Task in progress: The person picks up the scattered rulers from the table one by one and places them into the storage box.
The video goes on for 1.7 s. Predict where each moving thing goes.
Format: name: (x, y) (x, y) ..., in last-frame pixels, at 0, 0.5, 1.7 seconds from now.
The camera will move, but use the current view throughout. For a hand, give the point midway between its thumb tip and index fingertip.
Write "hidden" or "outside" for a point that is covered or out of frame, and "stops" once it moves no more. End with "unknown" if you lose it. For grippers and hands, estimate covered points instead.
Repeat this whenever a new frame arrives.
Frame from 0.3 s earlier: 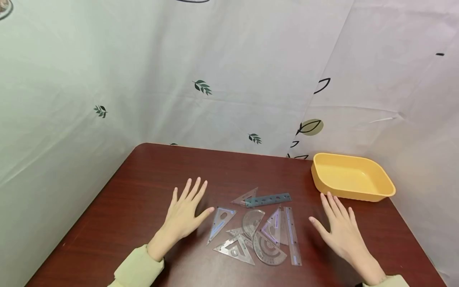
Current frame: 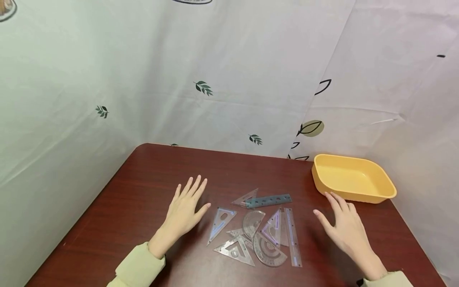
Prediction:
left hand: (204, 193) (204, 192) (217, 187)
right hand: (320, 204) (333, 194) (367, 172)

